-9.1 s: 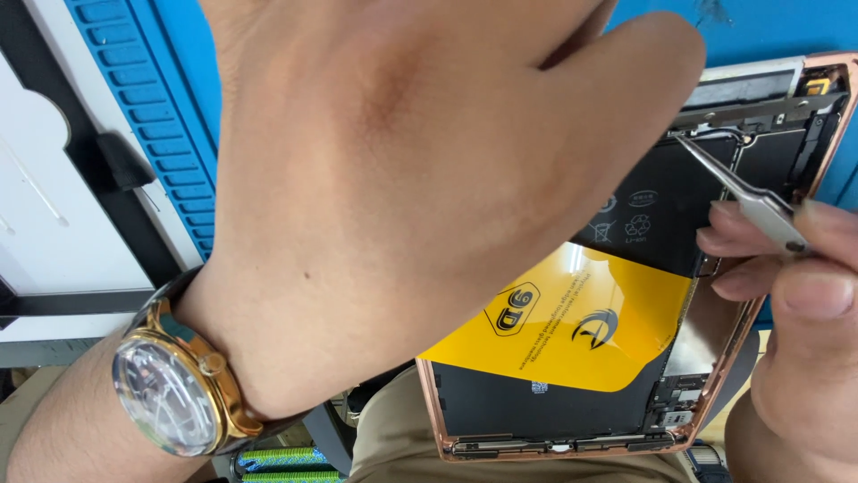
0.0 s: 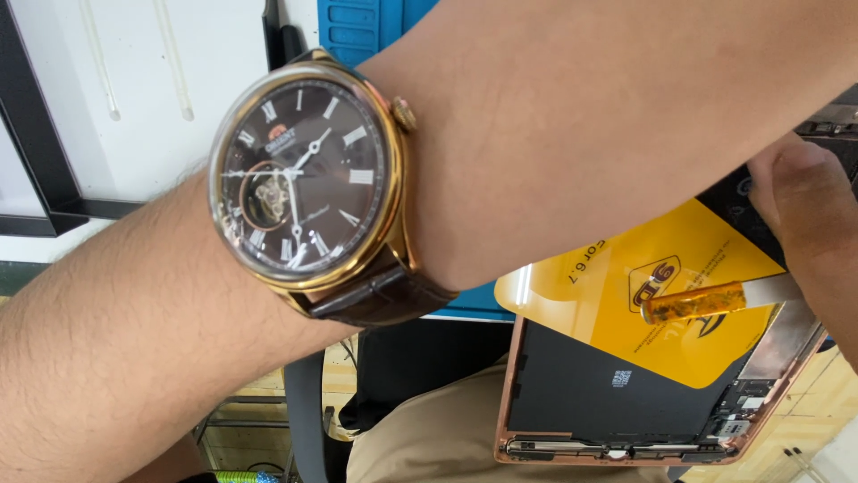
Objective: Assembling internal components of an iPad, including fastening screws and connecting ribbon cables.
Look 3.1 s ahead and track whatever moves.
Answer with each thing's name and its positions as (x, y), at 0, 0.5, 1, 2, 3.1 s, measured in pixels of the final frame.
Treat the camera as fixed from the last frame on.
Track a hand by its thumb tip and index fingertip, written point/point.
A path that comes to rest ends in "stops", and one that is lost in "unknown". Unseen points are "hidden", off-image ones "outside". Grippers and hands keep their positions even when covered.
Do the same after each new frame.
metal tweezers with orange-taped end: (778, 288) (687, 302) (676, 310) (650, 329) (627, 337)
right hand: (764, 158)/(757, 137) (726, 182)/(791, 281) unknown

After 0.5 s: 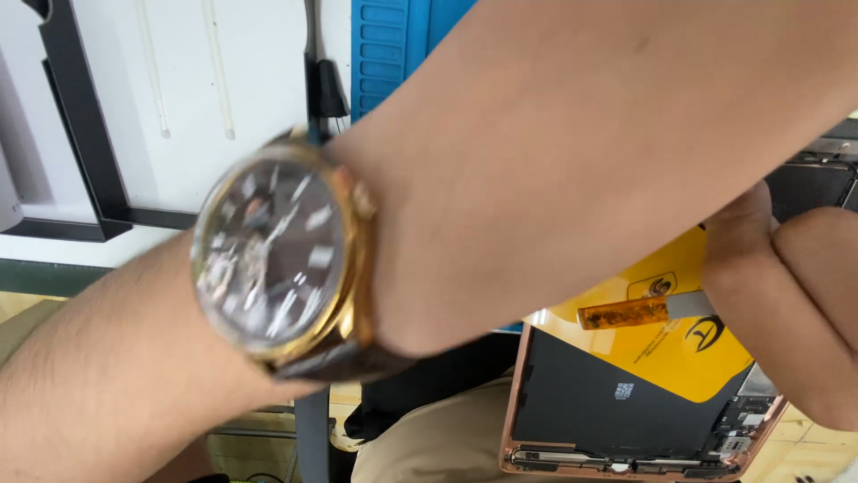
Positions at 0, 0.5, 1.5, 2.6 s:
metal tweezers with orange-taped end: (694, 306) (684, 313) (659, 329) (638, 333)

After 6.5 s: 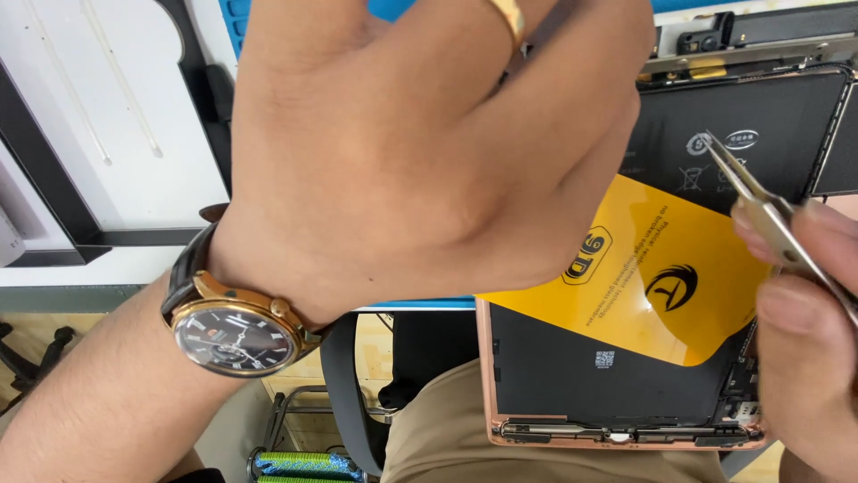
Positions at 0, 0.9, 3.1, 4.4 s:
metal tweezers with orange-taped end: hidden (755, 225) (674, 272) (774, 259)
left hand: (568, 89)/(539, 119) (554, 93)/(525, 121) (538, 88)/(507, 131) (550, 104)/(517, 146)

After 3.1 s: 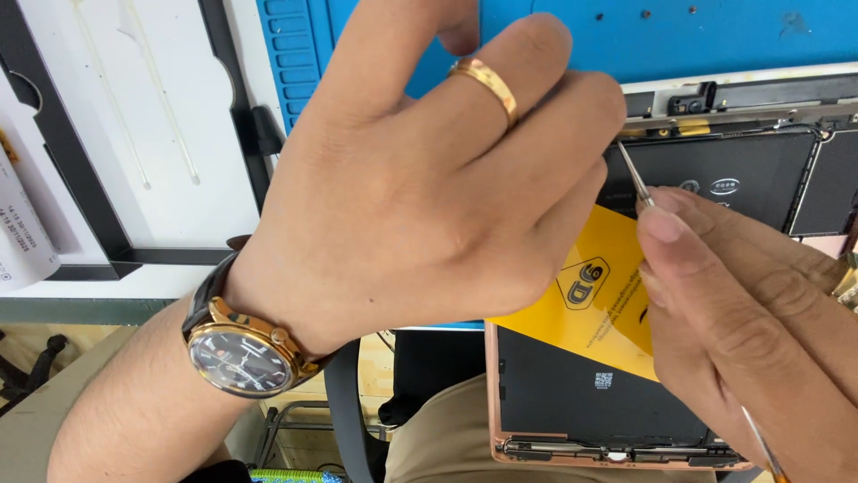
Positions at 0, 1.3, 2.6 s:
metal tweezers with orange-taped end: (684, 288) (773, 279) (788, 265)
left hand: (564, 121)/(535, 158) (572, 135)/(542, 171) (590, 155)/(561, 194)
right hand: (755, 268)/(750, 199) (735, 321)/(738, 229) (763, 283)/(762, 210)

